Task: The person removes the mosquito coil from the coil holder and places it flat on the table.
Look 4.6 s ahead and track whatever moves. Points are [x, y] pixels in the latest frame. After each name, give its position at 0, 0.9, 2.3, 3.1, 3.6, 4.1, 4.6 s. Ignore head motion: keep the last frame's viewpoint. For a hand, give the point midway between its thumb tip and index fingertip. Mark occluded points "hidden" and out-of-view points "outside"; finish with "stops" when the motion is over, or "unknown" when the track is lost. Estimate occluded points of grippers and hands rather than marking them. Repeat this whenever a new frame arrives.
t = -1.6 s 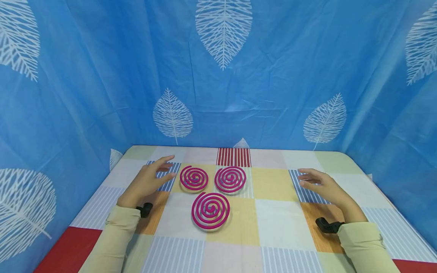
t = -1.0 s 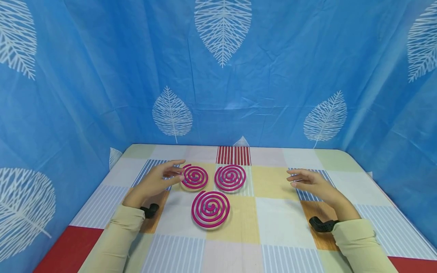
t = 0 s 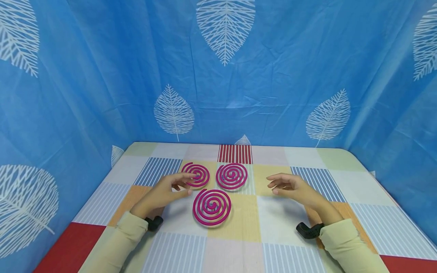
pink mosquito coil: [212, 206] [212, 206] [212, 206] [212, 206] [212, 204] [213, 198] [216, 192]
left hand: [195, 185] [196, 199] [200, 204] [199, 203] [198, 201] [199, 196] [202, 191]
right hand: [273, 186] [255, 198] [229, 203] [229, 203] [229, 200] [229, 194] [232, 190]

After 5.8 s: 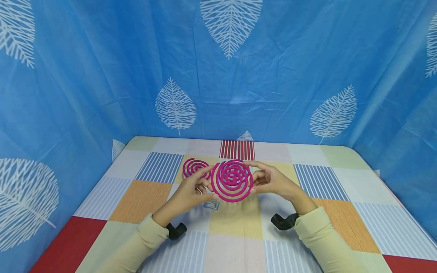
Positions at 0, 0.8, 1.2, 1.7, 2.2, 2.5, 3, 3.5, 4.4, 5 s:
pink mosquito coil: [232, 181] [247, 178] [255, 176] [264, 174] [269, 174] [273, 173] [279, 172] [282, 172] stops
left hand: [217, 182] [232, 178] [241, 176] [249, 175] [256, 175] [260, 175] [267, 174] [271, 173] stops
right hand: [247, 178] [262, 174] [270, 174] [278, 172] [284, 172] [289, 171] [295, 170] [300, 171] [302, 172] [298, 173]

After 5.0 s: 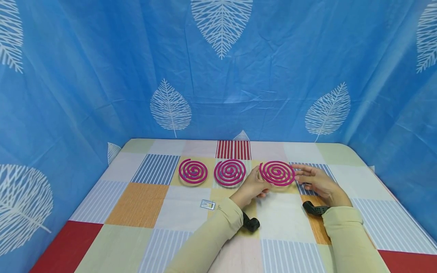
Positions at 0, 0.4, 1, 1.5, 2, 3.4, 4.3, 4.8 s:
left hand: [267, 175] [266, 177] [266, 179] [266, 180] [266, 177] [269, 161] [254, 161] [241, 162]
right hand: [293, 171] [293, 173] [292, 176] [291, 176] [292, 175] [282, 160] [270, 163] [264, 165]

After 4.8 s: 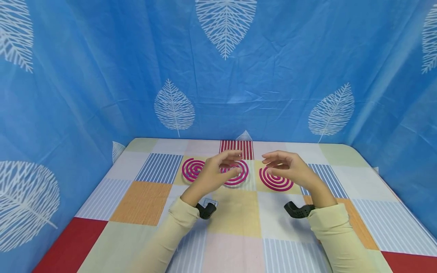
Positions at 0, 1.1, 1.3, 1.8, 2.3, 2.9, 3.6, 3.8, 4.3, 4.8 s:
left hand: [244, 161] [210, 157] [206, 158] [194, 157] [184, 160] [183, 167] [184, 172] stops
right hand: [267, 164] [249, 171] [245, 172] [236, 168] [230, 165] [222, 164] [214, 166] [213, 168] [210, 169] [209, 169]

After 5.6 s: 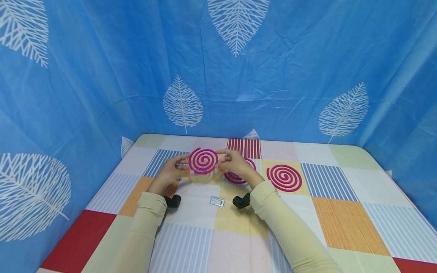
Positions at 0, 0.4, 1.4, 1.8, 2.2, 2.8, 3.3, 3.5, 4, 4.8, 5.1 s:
small pink mosquito coil: [203, 161] [206, 158] [216, 157] [223, 159] [231, 161] [241, 166] [250, 168] [253, 169] [261, 169] [272, 169] [275, 169]
left hand: [193, 163] [194, 160] [205, 157] [212, 158] [220, 160] [230, 165] [239, 168] [242, 168] [249, 169] [259, 170] [261, 170]
right hand: [218, 159] [219, 156] [230, 158] [238, 159] [245, 162] [254, 166] [263, 168] [265, 168] [273, 168] [285, 168] [288, 169]

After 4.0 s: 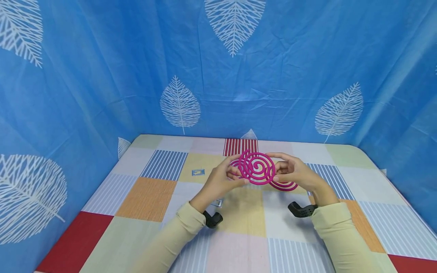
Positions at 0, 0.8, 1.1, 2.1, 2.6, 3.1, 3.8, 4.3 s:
small pink mosquito coil: [259, 168] [269, 169] [272, 169] [284, 170] [291, 171] [297, 173] [305, 175] [310, 175]
left hand: [247, 168] [256, 169] [258, 169] [273, 171] [280, 172] [286, 174] [294, 178] [298, 178]
right hand: [270, 167] [282, 168] [285, 168] [299, 168] [307, 169] [312, 171] [321, 172] [327, 172]

